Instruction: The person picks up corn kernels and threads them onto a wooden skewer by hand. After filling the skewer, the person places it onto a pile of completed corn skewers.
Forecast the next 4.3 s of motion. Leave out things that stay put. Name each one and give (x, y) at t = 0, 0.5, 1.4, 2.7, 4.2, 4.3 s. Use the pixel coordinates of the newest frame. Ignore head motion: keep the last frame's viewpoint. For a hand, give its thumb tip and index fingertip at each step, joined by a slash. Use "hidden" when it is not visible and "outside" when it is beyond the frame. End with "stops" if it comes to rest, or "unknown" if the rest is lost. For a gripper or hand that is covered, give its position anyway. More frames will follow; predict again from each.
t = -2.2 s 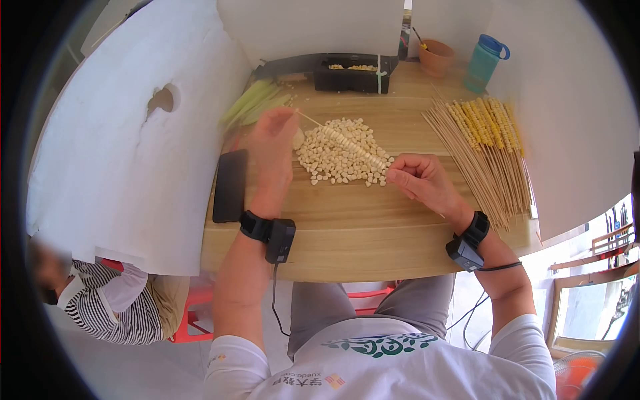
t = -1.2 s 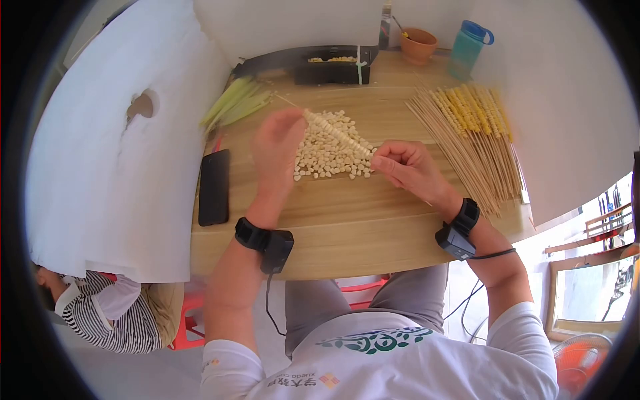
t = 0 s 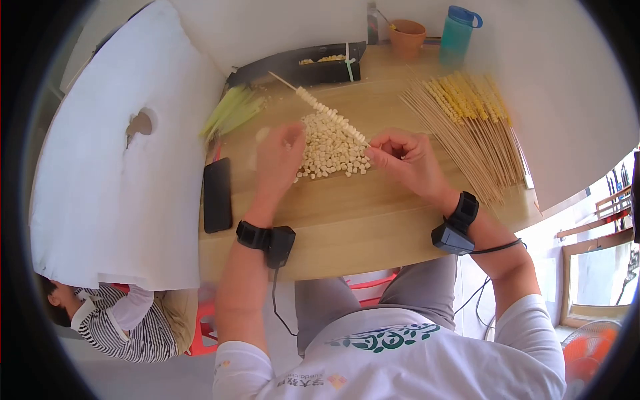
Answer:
wooden skewer threaded with pale corn kernels: (335, 117) (336, 121) (335, 124) (322, 141) stops
left hand: (298, 136)/(299, 130) (311, 146)/(311, 138) (307, 138)/(306, 131) (260, 117)/(263, 110) (269, 126)/(266, 119) (268, 124)/(267, 119)
right hand: (370, 152)/(372, 155) (368, 151)/(371, 156) (366, 154)/(370, 159) (361, 165)/(364, 171) stops

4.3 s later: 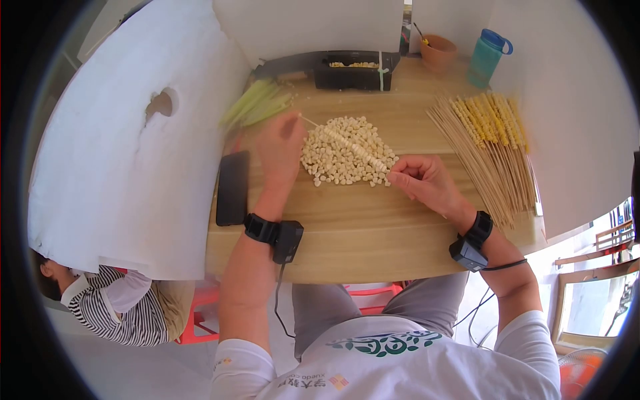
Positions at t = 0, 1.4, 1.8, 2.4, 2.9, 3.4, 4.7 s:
wooden skewer threaded with pale corn kernels: (358, 150) (358, 149) (359, 146) (368, 132) (375, 129) (372, 130) (357, 148)
left hand: (298, 123)/(297, 118) (289, 113)/(296, 109) (308, 121)/(315, 114) (306, 117)/(311, 110) (323, 144)/(327, 134) (322, 144)/(325, 136) (292, 118)/(293, 108)
right hand: (391, 176)/(394, 183) (394, 176)/(395, 183) (395, 175)/(395, 181) (400, 165)/(400, 172) (403, 159)/(403, 167) (401, 160)/(402, 169) (393, 176)/(394, 182)

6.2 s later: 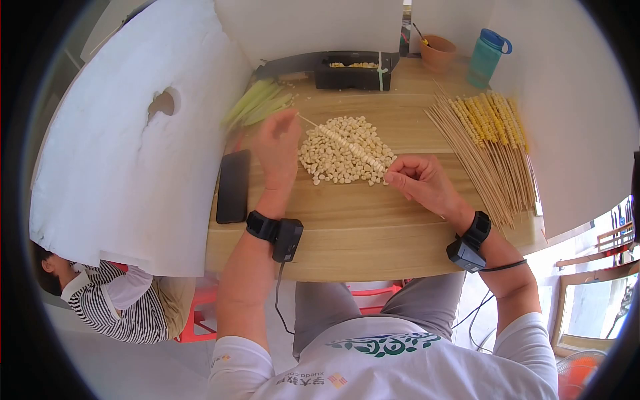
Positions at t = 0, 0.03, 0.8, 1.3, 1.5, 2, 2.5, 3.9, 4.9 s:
wooden skewer threaded with pale corn kernels: (355, 149) (355, 149) (355, 145) (357, 142) (356, 143) (366, 132) (363, 134) (354, 146) (354, 147)
left hand: (294, 122)/(293, 114) (295, 123)/(293, 114) (306, 122)/(305, 113) (316, 126)/(315, 115) (315, 126)/(315, 115) (307, 137)/(308, 131) (315, 145)/(315, 141) (293, 116)/(292, 108) (294, 118)/(292, 110)
right hand: (388, 176)/(390, 183) (388, 176)/(390, 183) (390, 173)/(392, 182) (392, 169)/(392, 179) (392, 169)/(392, 181) (397, 160)/(397, 169) (396, 162)/(395, 172) (390, 174)/(392, 183) (390, 175)/(391, 183)

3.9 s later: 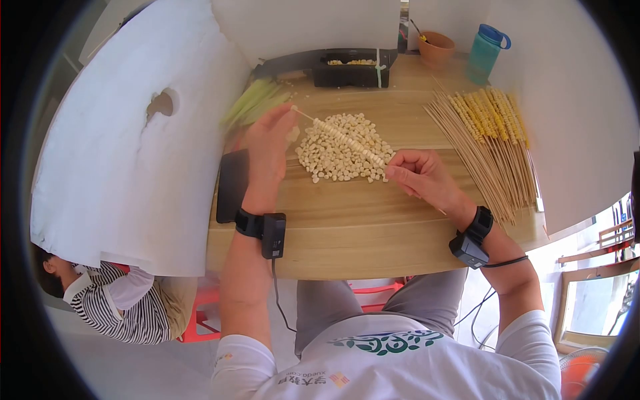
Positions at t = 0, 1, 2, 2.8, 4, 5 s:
wooden skewer threaded with pale corn kernels: (352, 143) (353, 144) (353, 143) (354, 137) (359, 132) (350, 144)
left hand: (291, 114)/(290, 106) (292, 116)/(290, 109) (293, 114)/(289, 107) (311, 121)/(311, 112) (300, 150)/(299, 145) (293, 116)/(294, 110)

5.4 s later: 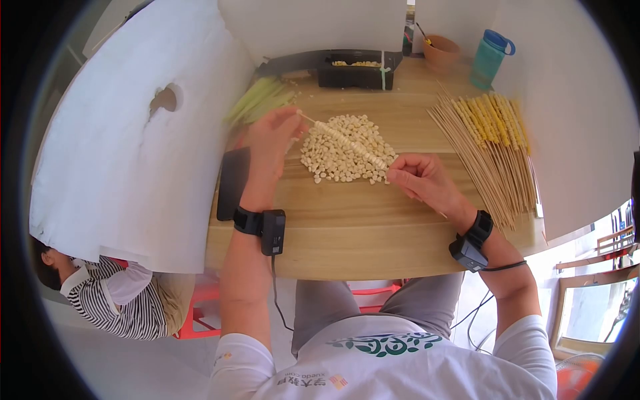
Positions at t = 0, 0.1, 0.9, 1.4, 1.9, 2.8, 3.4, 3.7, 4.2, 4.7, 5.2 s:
wooden skewer threaded with pale corn kernels: (353, 146) (354, 146) (354, 146) (353, 145) (355, 146) (354, 144) (356, 141) (357, 139) (359, 136) (369, 124) (366, 130)
left hand: (297, 116)/(298, 111) (297, 116)/(298, 110) (295, 116)/(295, 110) (296, 116)/(296, 110) (299, 121)/(297, 115) (296, 115)/(292, 110) (308, 122)/(306, 114) (312, 123)/(311, 113) (306, 122)/(307, 112) (298, 139)/(298, 133) (310, 145)/(307, 142)
right hand: (391, 173)/(392, 181) (391, 174)/(392, 182) (391, 174)/(393, 182) (391, 173)/(394, 182) (392, 174)/(394, 183) (394, 173)/(394, 181) (396, 171)/(396, 180) (397, 170)/(397, 180) (397, 167)/(398, 175) (402, 158)/(401, 166) (400, 161)/(399, 169)

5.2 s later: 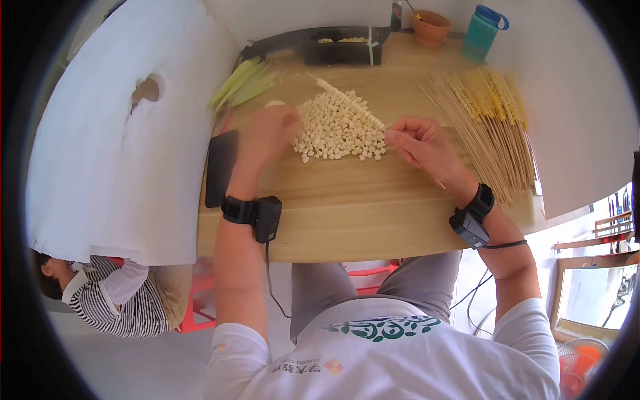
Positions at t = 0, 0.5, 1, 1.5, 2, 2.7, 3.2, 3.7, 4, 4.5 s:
wooden skewer threaded with pale corn kernels: (352, 103) (356, 102) (360, 99) (388, 81) (383, 82) (371, 96) stops
left hand: (295, 124)/(293, 120) (306, 119)/(304, 121) (304, 111)/(307, 105) (398, 154)/(405, 142) (348, 141)/(352, 136) (307, 188)/(310, 182) (305, 200)/(306, 188) (283, 191)/(287, 182) (258, 185)/(272, 172) (266, 181)/(268, 170)
right hand: (389, 134)/(389, 143) (390, 132)/(391, 141) (393, 130)/(392, 139) (412, 114)/(410, 123) (408, 117)/(407, 126) (399, 126)/(398, 131) (406, 120)/(406, 130) (404, 124)/(402, 132) (405, 127)/(403, 135) (407, 127)/(406, 137)

